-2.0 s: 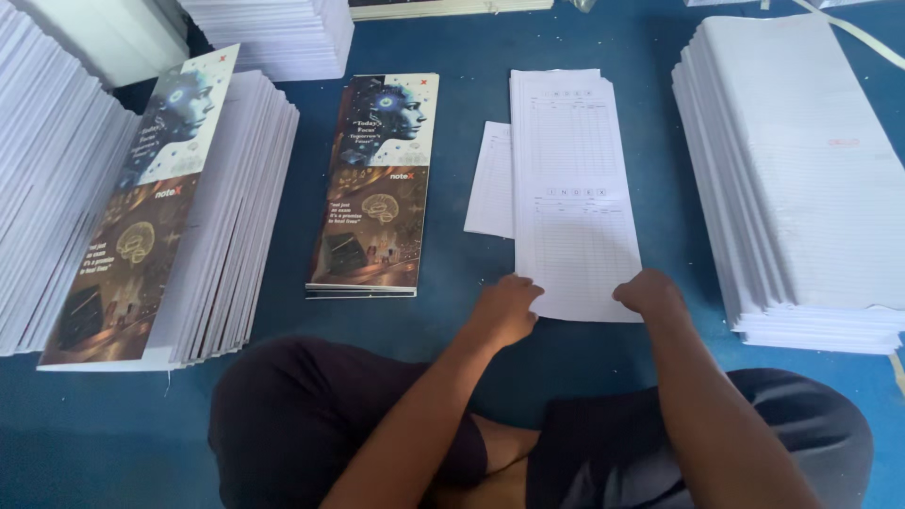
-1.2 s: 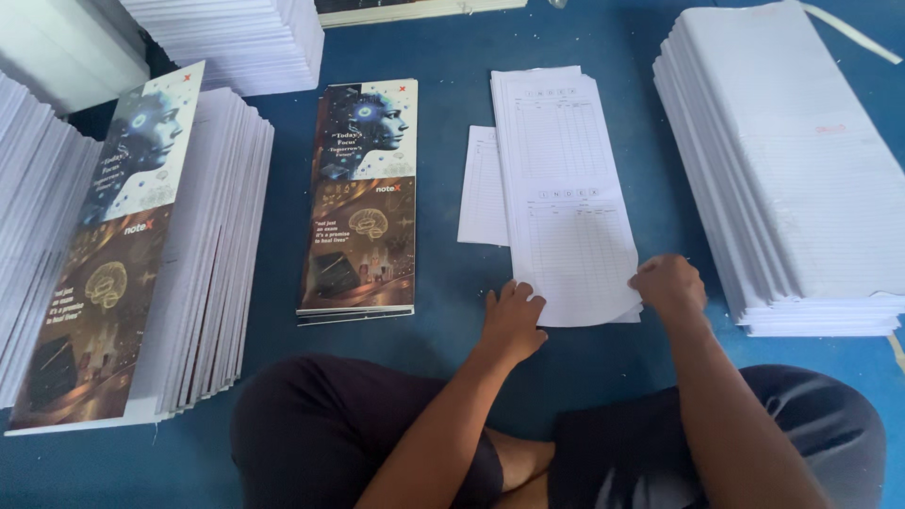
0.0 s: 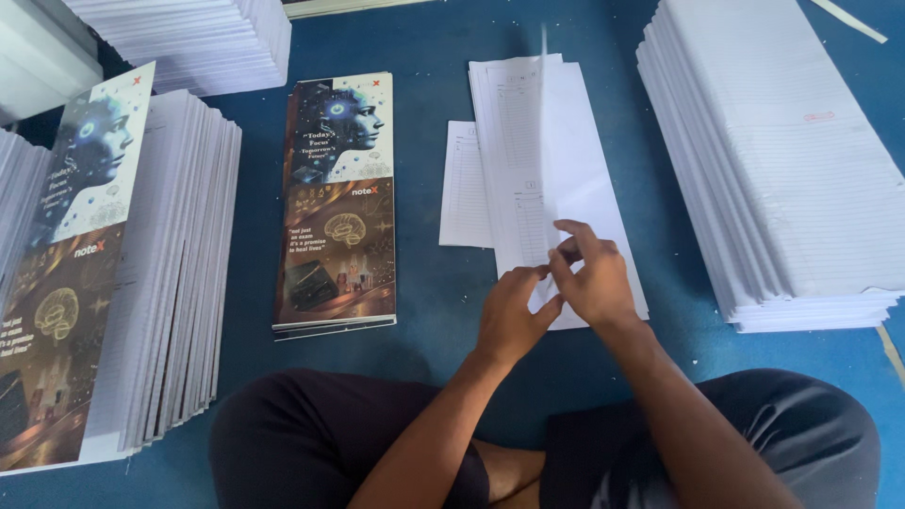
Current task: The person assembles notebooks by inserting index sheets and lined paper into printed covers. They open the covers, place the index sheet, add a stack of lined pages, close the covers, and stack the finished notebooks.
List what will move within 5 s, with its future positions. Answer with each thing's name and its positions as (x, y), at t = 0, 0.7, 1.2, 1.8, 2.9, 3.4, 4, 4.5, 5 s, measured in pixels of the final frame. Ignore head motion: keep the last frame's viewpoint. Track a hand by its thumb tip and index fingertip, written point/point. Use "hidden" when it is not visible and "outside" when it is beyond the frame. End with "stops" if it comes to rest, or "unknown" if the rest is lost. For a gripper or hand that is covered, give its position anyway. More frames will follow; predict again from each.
folded white index sheet: (544, 187) (546, 189) (521, 190) (512, 197) (512, 201) (509, 204) (509, 201) (517, 204) (517, 204)
left hand: (563, 299)/(549, 272) (498, 271)/(495, 262) (438, 279)/(430, 284) (418, 312)/(396, 264) (433, 320)/(416, 291) (428, 294)/(407, 284) (465, 287)/(460, 280) (561, 279)/(562, 280) (678, 265)/(674, 268)
right hand: (553, 254)/(558, 224) (556, 273)/(573, 238) (546, 294)/(566, 252) (553, 298)/(571, 257) (558, 305)/(571, 266) (666, 229)/(686, 203) (745, 259)/(783, 216) (761, 250)/(789, 209) (738, 240)/(765, 200)

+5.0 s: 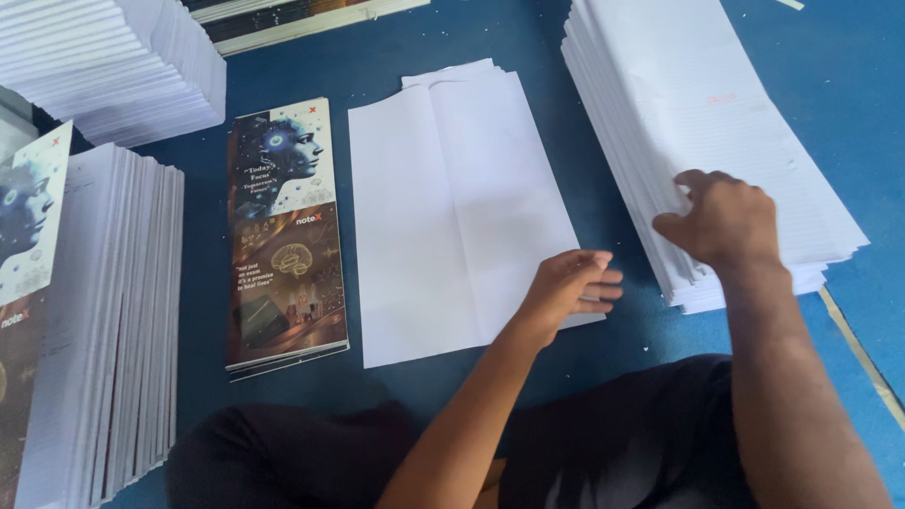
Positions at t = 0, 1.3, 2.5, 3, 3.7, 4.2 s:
folded white index sheet: (455, 212) (455, 212) (455, 212) (460, 212) (445, 218) (429, 215)
bundle of lined pages: (696, 116) (685, 126) (651, 147) (574, 154) (512, 174) (505, 180)
left hand: (605, 256)/(607, 259) (637, 219)/(641, 235) (543, 271)/(539, 271) (393, 296)/(361, 287) (375, 295)/(366, 282) (361, 282)/(360, 254)
right hand: (663, 223)/(685, 180) (714, 199)/(793, 195) (677, 200)/(685, 176) (605, 207)/(617, 177) (547, 218)/(556, 191) (541, 221)/(550, 197)

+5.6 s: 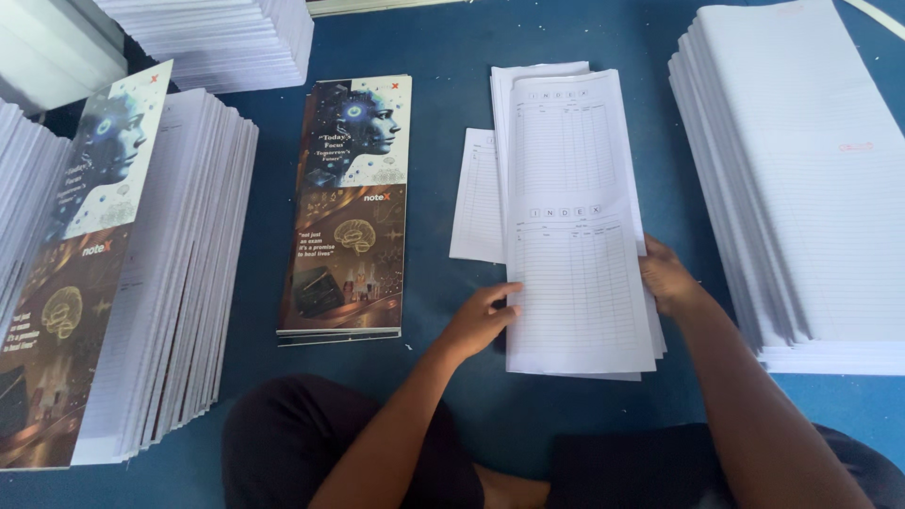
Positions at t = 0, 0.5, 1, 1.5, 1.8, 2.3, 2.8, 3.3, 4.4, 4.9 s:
folded white index sheet: (574, 219) (559, 215) (527, 223) (522, 217) (514, 225) (534, 247) (553, 278) (567, 243) (572, 225) (574, 222)
left hand: (520, 307)/(518, 284) (487, 268)/(492, 262) (460, 248)/(476, 248) (452, 243)/(483, 246) (472, 252)/(478, 245) (485, 261)/(488, 256) (509, 284)/(508, 273) (486, 214)/(504, 216) (488, 190)/(507, 199) (489, 184)/(509, 193)
right hand: (611, 248)/(618, 231) (602, 251)/(602, 229) (577, 262)/(574, 235) (577, 263)/(572, 234) (568, 270)/(567, 240) (573, 245)/(574, 229) (588, 241)/(593, 237) (617, 227)/(620, 189) (617, 222)/(627, 180) (620, 216)/(628, 178)

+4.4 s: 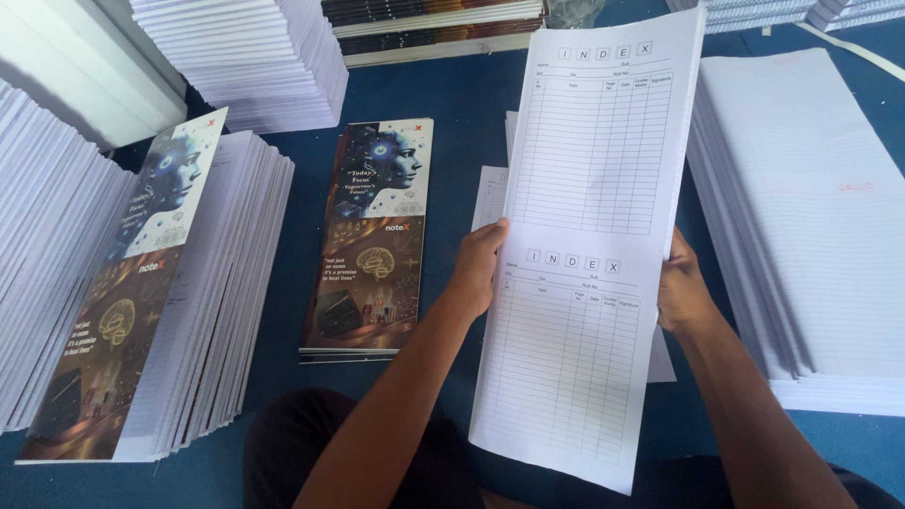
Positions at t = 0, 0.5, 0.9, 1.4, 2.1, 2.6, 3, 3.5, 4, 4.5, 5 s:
folded white index sheet: (583, 254) (585, 251) (585, 250) (588, 249) (588, 249) (585, 249) (598, 241) (578, 227) (569, 246) (577, 268) (578, 282)
left hand: (503, 221)/(522, 230) (505, 215)/(523, 224) (506, 214)/(521, 224) (527, 225)/(523, 219) (540, 236)/(538, 234) (548, 244)/(546, 234) (561, 237)/(562, 223) (543, 221)/(541, 207) (541, 235)/(539, 225) (530, 277)/(530, 279) (536, 302)/(525, 298)
right hand: (626, 251)/(635, 213) (628, 246)/(635, 211) (629, 246)/(636, 213) (633, 235)/(634, 212) (632, 231)/(634, 211) (627, 243)/(626, 217) (701, 219)/(642, 206) (641, 245)/(608, 230) (593, 265)/(597, 249) (599, 278)/(608, 269) (600, 291)/(608, 289)

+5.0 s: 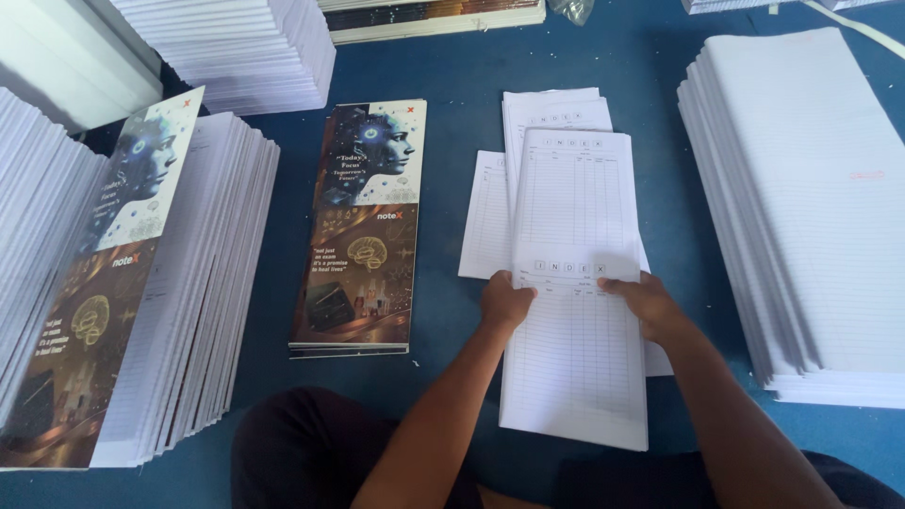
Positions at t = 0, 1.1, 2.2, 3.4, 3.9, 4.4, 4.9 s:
left hand: (532, 291)/(522, 287) (530, 289)/(524, 285) (540, 276)/(528, 274) (541, 215)/(528, 215) (540, 230)/(521, 232) (541, 233)/(521, 233) (454, 240)/(434, 236)
right hand: (598, 280)/(606, 278) (602, 280)/(617, 277) (605, 289)/(616, 295) (600, 278)/(608, 273) (606, 270)/(613, 261) (602, 277)/(611, 270) (613, 268)/(618, 255)

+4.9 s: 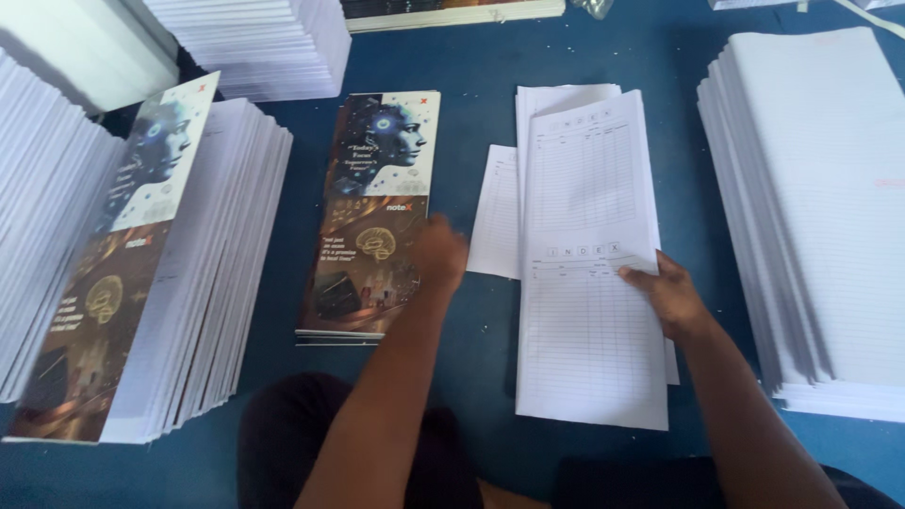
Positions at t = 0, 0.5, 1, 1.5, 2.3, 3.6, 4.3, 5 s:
folded white index sheet: (588, 254) (593, 250) (592, 251) (591, 252) (637, 239) (620, 245) (657, 234) (667, 214)
printed noteX notebook cover: (375, 205) (373, 207) (366, 199) (377, 197) (489, 205) (549, 221) (578, 239) (586, 226)
left hand: (462, 235)/(442, 230) (421, 258)/(401, 251) (416, 264)/(400, 220) (424, 261)/(408, 212) (531, 279)/(488, 205) (590, 268)/(583, 259) (514, 244)/(493, 231) (512, 230)/(520, 211)
right hand: (622, 269)/(628, 257) (626, 265)/(631, 249) (624, 264)/(630, 250) (624, 265)/(630, 248) (668, 255)/(675, 237) (628, 257)/(632, 238) (636, 256)/(632, 241) (636, 262)/(638, 231)

